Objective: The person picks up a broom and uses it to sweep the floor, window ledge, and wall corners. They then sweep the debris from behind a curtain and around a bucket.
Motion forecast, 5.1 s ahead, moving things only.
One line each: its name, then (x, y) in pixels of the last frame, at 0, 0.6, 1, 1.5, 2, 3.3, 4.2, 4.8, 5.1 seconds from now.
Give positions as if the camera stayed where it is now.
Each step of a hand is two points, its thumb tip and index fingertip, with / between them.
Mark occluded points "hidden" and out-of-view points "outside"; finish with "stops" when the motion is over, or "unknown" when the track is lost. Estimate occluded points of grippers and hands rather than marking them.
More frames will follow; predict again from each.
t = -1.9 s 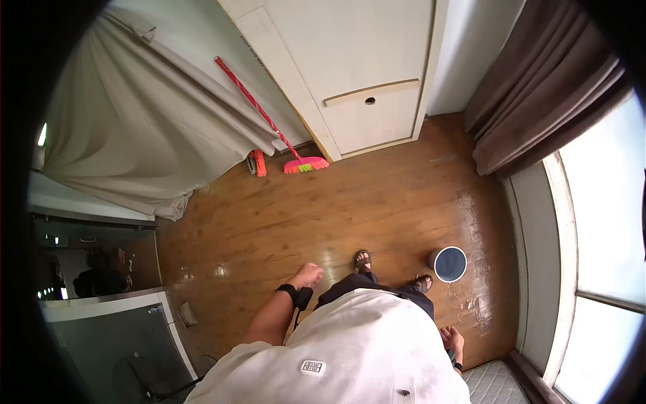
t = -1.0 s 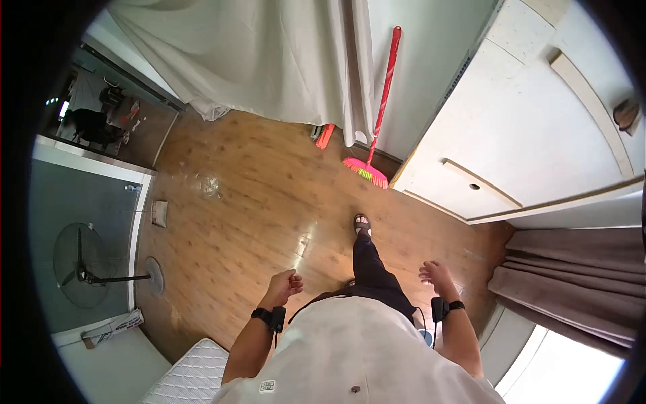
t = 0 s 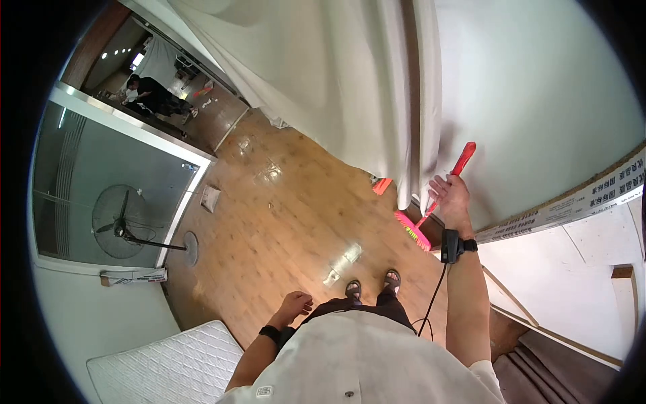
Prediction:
red broom with pink bristles: (441, 197) (412, 286) (369, 368) (300, 393) (275, 373) outside outside outside outside
left hand: (312, 297)/(313, 301) (320, 281)/(318, 283) (341, 316)/(339, 314) (326, 355)/(324, 352) (307, 358)/(306, 357) outside outside stops
right hand: (450, 174)/(447, 176) (402, 331)/(404, 326) outside outside (259, 401)/(262, 401) outside outside outside outside

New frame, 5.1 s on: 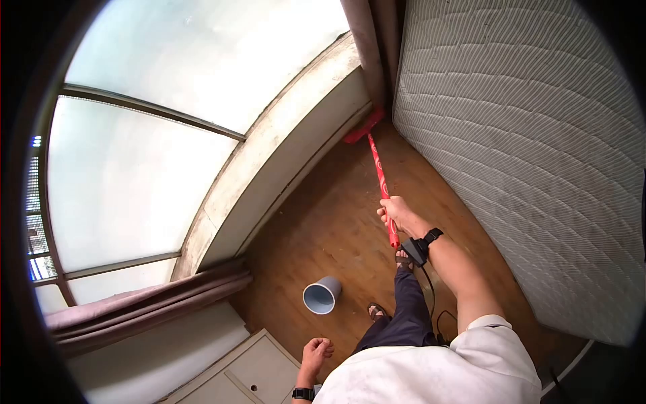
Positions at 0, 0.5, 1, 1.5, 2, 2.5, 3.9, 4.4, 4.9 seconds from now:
red broom with pink bristles: (381, 175) (417, 249) (427, 339) (436, 322) (442, 322) (386, 289) (304, 64) (308, 110) (287, 18)
left hand: (327, 340)/(329, 343) (327, 332)/(329, 334) (325, 340)/(321, 342) (331, 347)/(326, 351) (345, 350)/(344, 355) (352, 339)/(358, 335) (267, 181)/(263, 187) (285, 273)/(284, 274) (264, 174)/(260, 187)
right hand: (380, 202)/(380, 205) (435, 288)/(435, 292) (432, 379)/(428, 384) (439, 379)/(437, 381) (450, 367)/(451, 370) (434, 372)/(428, 368) (312, 73)/(312, 75) (284, 155)/(286, 160) (272, 39)/(274, 46)

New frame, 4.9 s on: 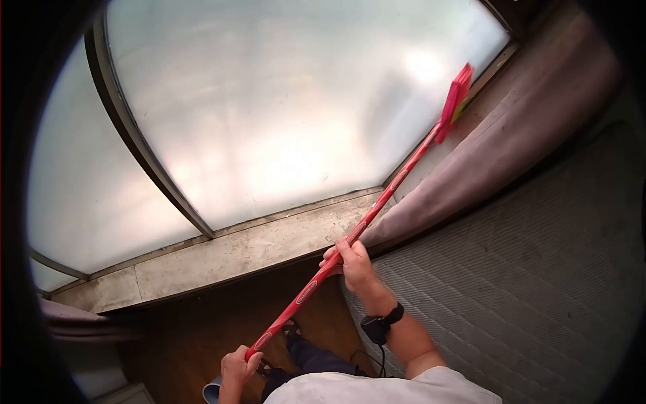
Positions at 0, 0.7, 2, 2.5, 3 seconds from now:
red broom with pink bristles: (366, 219) (346, 253) (255, 309) (276, 319) (320, 335)
left hand: (261, 354)/(249, 358) (260, 372)/(247, 374) outside unknown
right hand: (343, 238)/(337, 244) (334, 264)/(330, 270) (242, 326)/(241, 329) unknown

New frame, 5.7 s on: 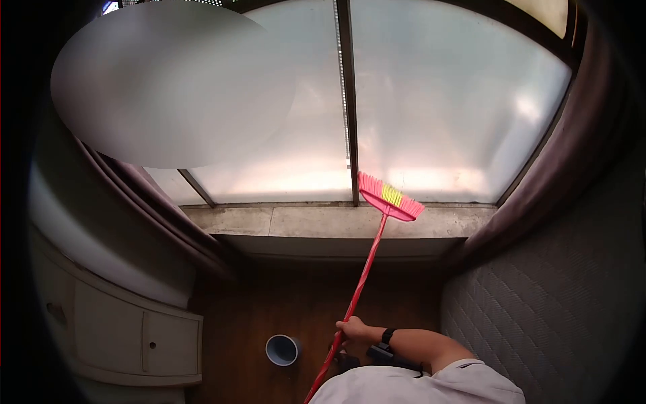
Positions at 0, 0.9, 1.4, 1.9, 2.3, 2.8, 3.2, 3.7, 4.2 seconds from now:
red broom with pink bristles: hidden (375, 274) (472, 256) (460, 245) (466, 231) (465, 205) (468, 212) (465, 232) (410, 252)

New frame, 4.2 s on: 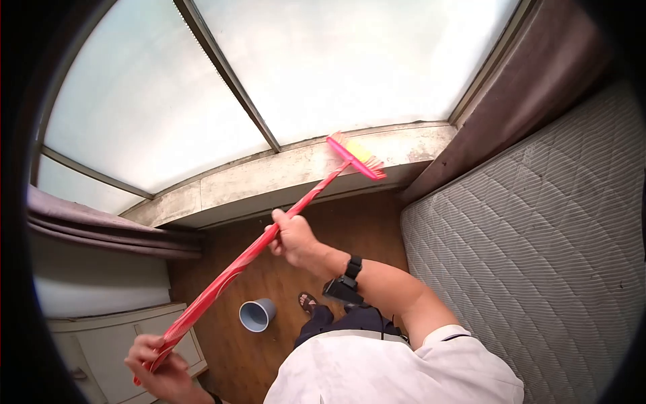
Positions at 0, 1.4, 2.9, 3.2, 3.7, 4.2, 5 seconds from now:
red broom with pink bristles: (280, 224) (185, 324) (329, 213) (245, 255) (216, 272) (143, 321) (143, 328)
left hand: (129, 360)/(154, 361) outside (211, 292)/(227, 294) (145, 374)/(163, 371) (142, 356)/(157, 354) (128, 403)/(136, 397) outside
right hand: (276, 211)/(274, 227) (182, 328)/(186, 337) (345, 197)/(342, 205) (252, 244)/(251, 258) (242, 241)/(242, 253) (159, 297)/(162, 305) (153, 324)/(154, 333)

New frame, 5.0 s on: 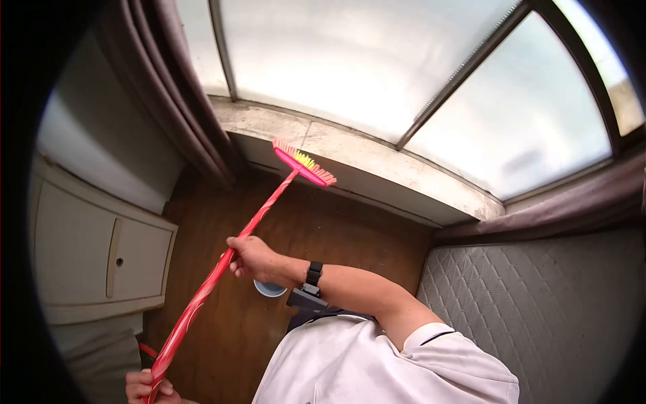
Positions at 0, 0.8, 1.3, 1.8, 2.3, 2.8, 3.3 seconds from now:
red broom with pink bristles: (239, 240) (476, 230) (503, 235) (471, 257) (430, 250) (301, 274) (268, 258)
left hand: (132, 398)/(149, 389) (439, 249)/(439, 252) (465, 293)/(455, 292) (478, 288)/(476, 288) (414, 283)/(414, 284) (198, 323)/(216, 322) (169, 383)/(155, 358)
right hand: (232, 239)/(228, 253) (460, 220)/(456, 225) (485, 228)/(481, 230) (465, 244)/(463, 244) (439, 225)/(436, 231) (339, 229)/(333, 237) (279, 236)/(275, 242)

